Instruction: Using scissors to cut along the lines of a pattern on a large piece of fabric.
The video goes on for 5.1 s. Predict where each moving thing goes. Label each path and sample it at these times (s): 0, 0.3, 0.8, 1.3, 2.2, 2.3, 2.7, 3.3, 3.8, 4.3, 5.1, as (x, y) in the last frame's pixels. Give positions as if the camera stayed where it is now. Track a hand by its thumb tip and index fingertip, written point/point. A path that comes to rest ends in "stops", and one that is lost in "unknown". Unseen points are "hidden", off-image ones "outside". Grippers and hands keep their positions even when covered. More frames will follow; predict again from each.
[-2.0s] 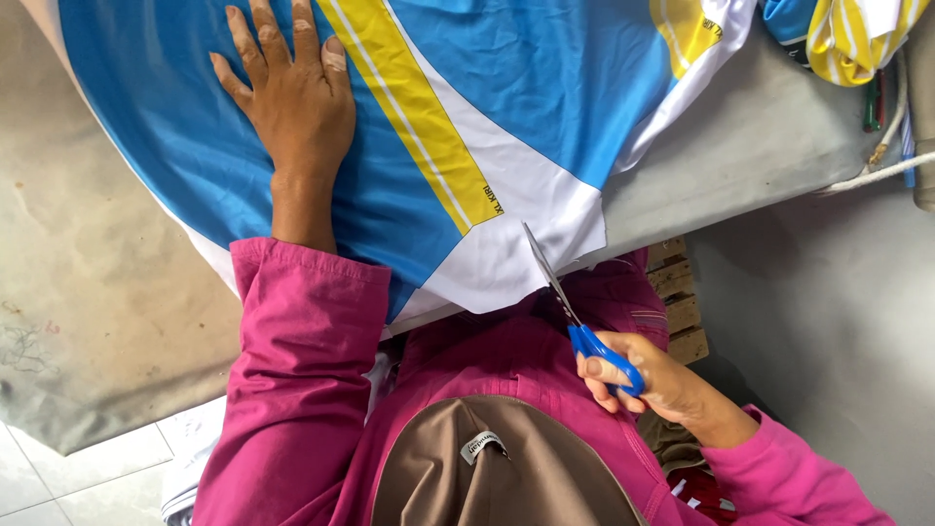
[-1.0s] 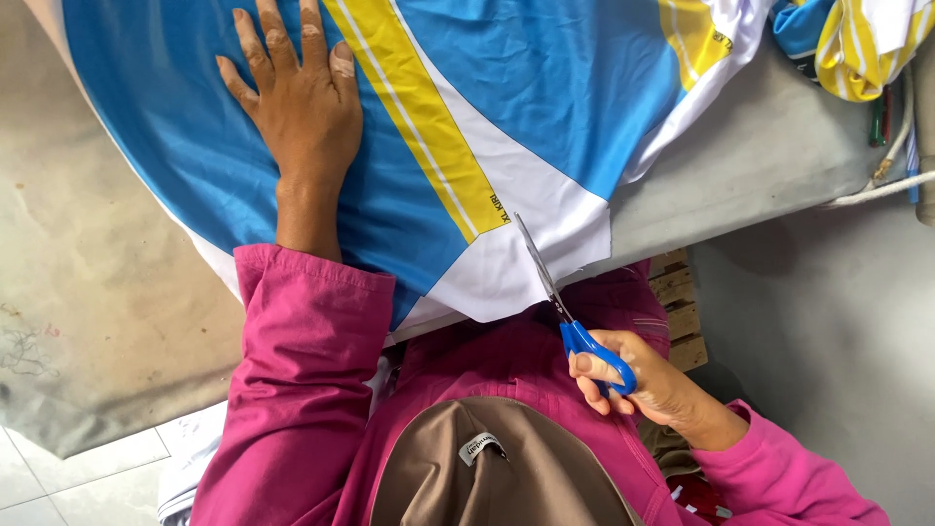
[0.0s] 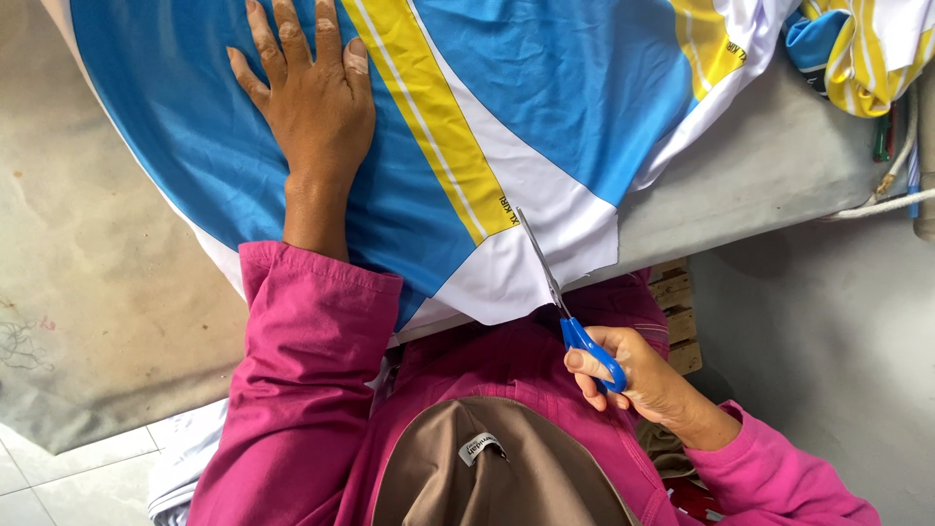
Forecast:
blue-handled scissors: (565, 313) (564, 311) (557, 296) (558, 301) (546, 273) (546, 275) (540, 259) (531, 241) (525, 224) (521, 215) (510, 192)
white fabric with blue and yellow printed panels: (467, 123) (468, 122) (467, 123) (468, 124) (468, 116) (466, 117) (468, 111) (459, 91) (453, 76) (452, 71) (452, 60)
right hand: (566, 358)/(582, 370) (562, 355)/(582, 368) (558, 341)/(568, 351) (554, 343)/(574, 356) (548, 317)/(563, 333) (545, 317)/(561, 334) (543, 300)/(551, 317) (532, 277)/(541, 302) (528, 265)/(536, 286) (523, 256)/(535, 273) (511, 229)/(520, 250)

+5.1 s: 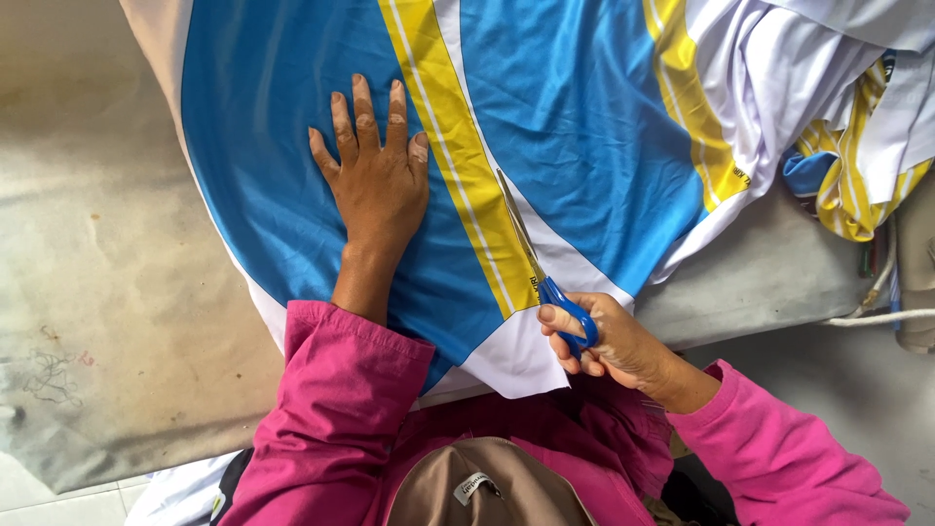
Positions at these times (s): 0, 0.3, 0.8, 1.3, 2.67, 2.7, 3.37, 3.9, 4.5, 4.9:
blue-handled scissors: (542, 276) (541, 275) (533, 254) (527, 238) (514, 209) (514, 209) (508, 195) (502, 182) (617, 203) (724, 186)
white fabric with blue and yellow printed panels: (504, 161) (505, 161) (505, 158) (507, 156) (512, 148) (512, 148) (511, 145) (512, 144) (516, 143) (541, 126)
left hand: (419, 133)/(396, 85) (419, 133)/(396, 85) (418, 134)/(396, 85) (417, 134)/(397, 85) (419, 134)/(396, 86) (419, 134)/(396, 86) (420, 135)/(395, 84) (421, 134)/(394, 83) (421, 137)/(396, 86) (471, 307)/(458, 250)
right hand: (541, 310)/(547, 329) (538, 311)/(554, 329) (532, 290)/(541, 308) (526, 273)/(535, 294) (510, 242)/(522, 261) (510, 243)/(522, 262) (502, 230)/(516, 248) (497, 211)/(511, 234) (593, 228)/(604, 228) (703, 219)/(731, 220)

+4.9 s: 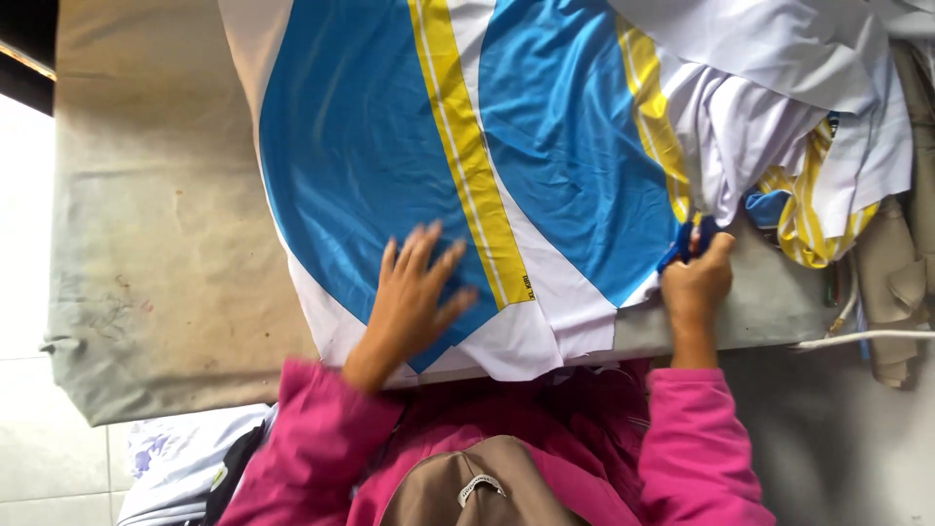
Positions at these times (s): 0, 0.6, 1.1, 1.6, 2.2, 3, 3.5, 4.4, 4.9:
blue-handled scissors: (695, 216) (748, 246) (818, 316) (771, 362) (574, 373) (539, 327) (533, 309) stops
white fabric with blue and yellow printed panels: (538, 153) (571, 169) (570, 209) (554, 204) (553, 203) (541, 206) stops
left hand: (469, 294)/(462, 243) (458, 313)/(425, 329) (467, 429)/(434, 446) (243, 124)/(219, 140) (230, 157)/(214, 147) (402, 151)/(385, 112) (408, 145)/(380, 108) (471, 143)/(455, 100) (430, 159)/(410, 118)
right hand: (679, 245)/(703, 245) (709, 273)/(736, 275) (769, 329)/(786, 332) (718, 377)/(709, 380) (577, 414)/(571, 418) (541, 360)/(544, 375) (539, 338)/(540, 357) stops

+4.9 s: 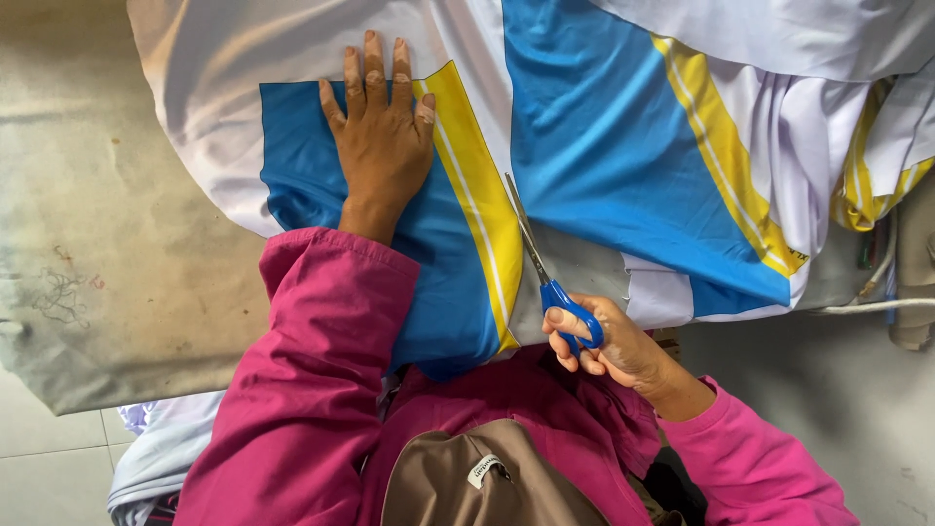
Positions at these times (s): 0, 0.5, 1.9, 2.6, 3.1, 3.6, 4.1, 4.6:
blue-handled scissors: (545, 279) (546, 278) (533, 247) (523, 226) (522, 226) (515, 210) (513, 206) (503, 183)
left hand: (428, 97)/(401, 41) (398, 83)/(365, 30) (359, 77)/(318, 26) (356, 76)/(314, 27) stops
right hand: (549, 312)/(548, 330) (545, 313)/(554, 329) (534, 285)/(538, 301) (524, 259)/(526, 279) (519, 259)/(526, 276) (516, 241)/(517, 264) (510, 239)/(518, 257) (502, 213)/(506, 237)

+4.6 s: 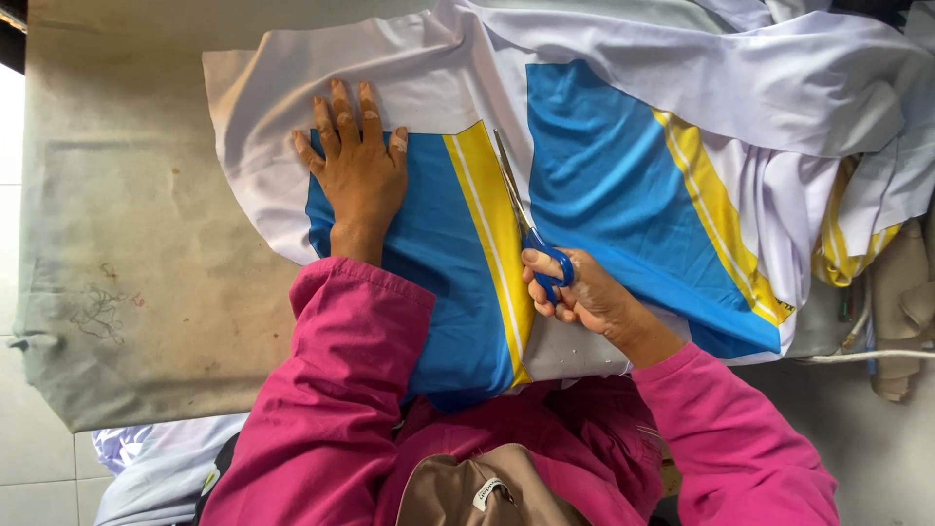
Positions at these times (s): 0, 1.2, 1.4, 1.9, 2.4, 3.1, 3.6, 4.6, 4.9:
blue-handled scissors: (526, 228) (520, 205) (518, 201) (541, 232) (564, 28) (905, 222) (614, 78) (791, 306) (876, 388)
white fabric with blue and yellow printed panels: (567, 190) (567, 189) (568, 188) (585, 187) (588, 191) (725, 253) (706, 255) (613, 195) (633, 213)
left hand: (397, 129)/(364, 83) (398, 128)/(365, 82) (399, 128)/(365, 83) (402, 128)/(367, 89) (520, 347)/(507, 337) (529, 347)/(521, 313) (424, 377)/(418, 378) (402, 324)/(399, 320) (375, 366)/(377, 367)
right hand: (525, 254)/(527, 277) (512, 229)/(520, 249) (511, 224)/(520, 245) (538, 257)/(543, 278) (564, 96)/(593, 74) (885, 241)/(913, 238) (639, 124)/(655, 99) (780, 353)/(796, 347) (823, 410)/(852, 407)

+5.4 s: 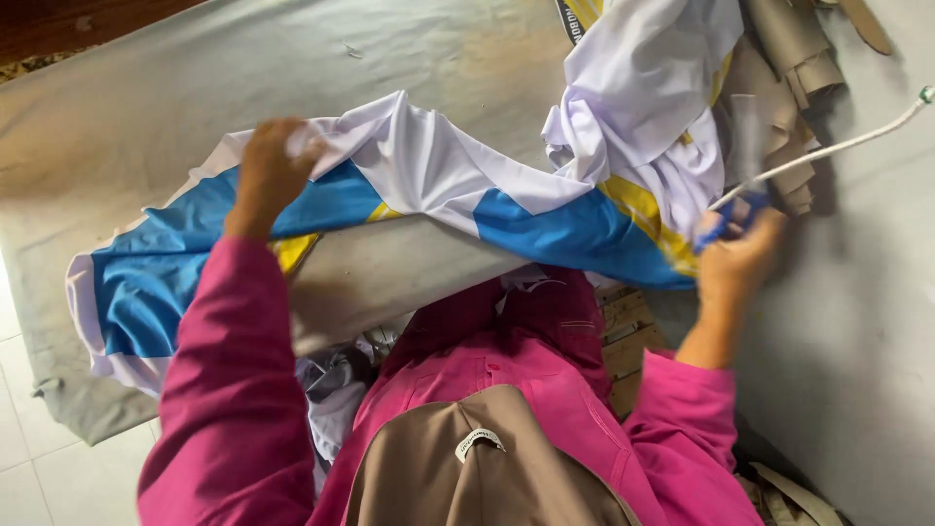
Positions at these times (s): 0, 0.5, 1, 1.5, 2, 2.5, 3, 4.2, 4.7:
blue-handled scissors: (742, 190) (634, 126) (668, 124) (674, 139) (709, 132) (628, 115) (538, 238) (478, 257) (484, 223)
white fabric with blue and yellow printed panels: (489, 190) (482, 128) (479, 122) (444, 130) (441, 170) (443, 165) (448, 143) (425, 136) (441, 139)
left hand: (319, 148)/(308, 128) (371, 56)/(371, 49) (295, 181)/(280, 160) (182, 310)/(180, 320) (150, 309)/(137, 302) (299, 166)/(288, 171) (313, 13)/outside (287, 101)/(284, 87) (352, 85)/(325, 51)
right hand: (707, 219)/(739, 214) (633, 145)/(645, 144) (657, 141)/(677, 142) (670, 160)/(690, 166) (662, 166)/(687, 161) (586, 160)/(605, 157) (532, 270)/(535, 268) (494, 285)/(490, 302) (495, 243)/(499, 261)

